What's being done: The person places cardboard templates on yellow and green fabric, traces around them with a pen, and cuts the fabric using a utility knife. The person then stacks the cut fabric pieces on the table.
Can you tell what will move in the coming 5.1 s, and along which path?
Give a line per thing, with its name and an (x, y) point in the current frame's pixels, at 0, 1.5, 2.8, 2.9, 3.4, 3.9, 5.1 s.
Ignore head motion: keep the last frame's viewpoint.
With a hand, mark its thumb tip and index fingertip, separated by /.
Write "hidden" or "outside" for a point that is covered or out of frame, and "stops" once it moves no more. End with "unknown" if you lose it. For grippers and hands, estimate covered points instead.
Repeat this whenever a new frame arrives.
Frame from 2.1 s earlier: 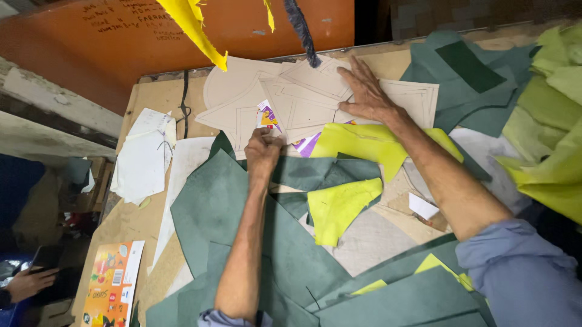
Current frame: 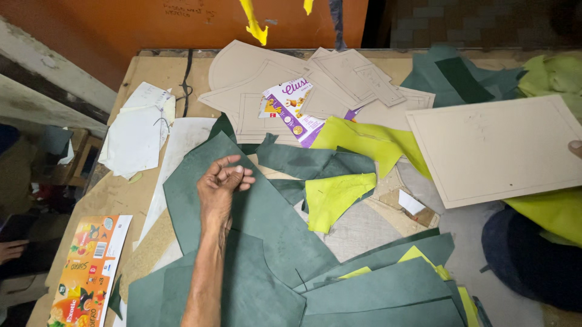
green fabric piece with chalk mark: (250, 286) (250, 286) (241, 248) (249, 266) (423, 295) outside outside
angular green fabric piece: hidden outside outside outside outside outside (297, 252)
flared green fabric piece: (156, 298) (156, 298) (156, 298) (156, 298) (156, 298) (156, 298) (197, 291)
left hand: (242, 168)/(239, 158) outside/(125, 326) (163, 321)/(168, 282) outside/(155, 299) outside/(135, 318) outside/(143, 326) (140, 300)/(133, 281)

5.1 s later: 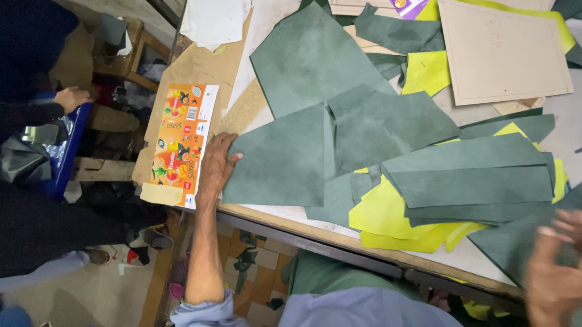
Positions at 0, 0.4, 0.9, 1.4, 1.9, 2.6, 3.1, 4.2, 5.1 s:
curved cereal-box cardboard template: (409, 7) (409, 7) (409, 7) (409, 7) (409, 7) outside outside (407, 137) (418, 143)
flared green fabric piece: (277, 159) (281, 156) (248, 115) (249, 82) stops
left hand: (239, 151)/(231, 135) (240, 156)/(238, 143) (198, 110)/(185, 101) (245, 106)/(232, 88) (369, 43)/(381, 24) outside (339, 37)/(363, 17) (363, 153)/(356, 117) (388, 161)/(374, 130)
right hand: (510, 224)/(532, 209) (312, 162)/(311, 131) (282, 72)/(282, 53) (383, 152)/(396, 126) (543, 169)/(556, 150) outside (521, 159)/(511, 138) (386, 217)/(391, 195) (576, 307)/outside

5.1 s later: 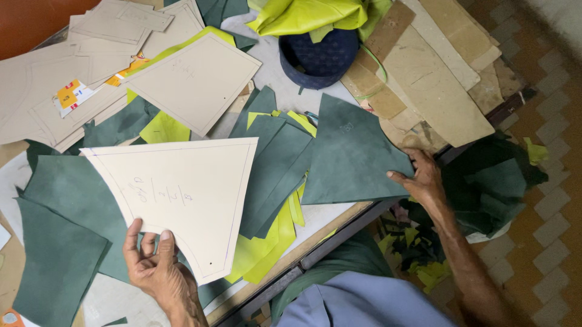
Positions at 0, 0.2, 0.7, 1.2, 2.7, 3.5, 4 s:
curved cereal-box cardboard template: (186, 195) (176, 202) (175, 205) (141, 228) (177, 226) (263, 112) (348, 106)
green fabric piece with chalk mark: (350, 154) (349, 156) (338, 158) (344, 156) outside outside outside
left hand: (169, 233)/(138, 224) (163, 242)/(131, 233) (148, 249)/(112, 240) (123, 265)/(88, 265) (165, 273)/(156, 260) (186, 236)/(181, 223) (217, 216)/(190, 200)
right hand: (389, 175)/(403, 151) (389, 176)/(400, 153) (373, 178)/(382, 162) (379, 166)/(385, 144) outside (286, 166)/(297, 135) (368, 141)/(386, 120)

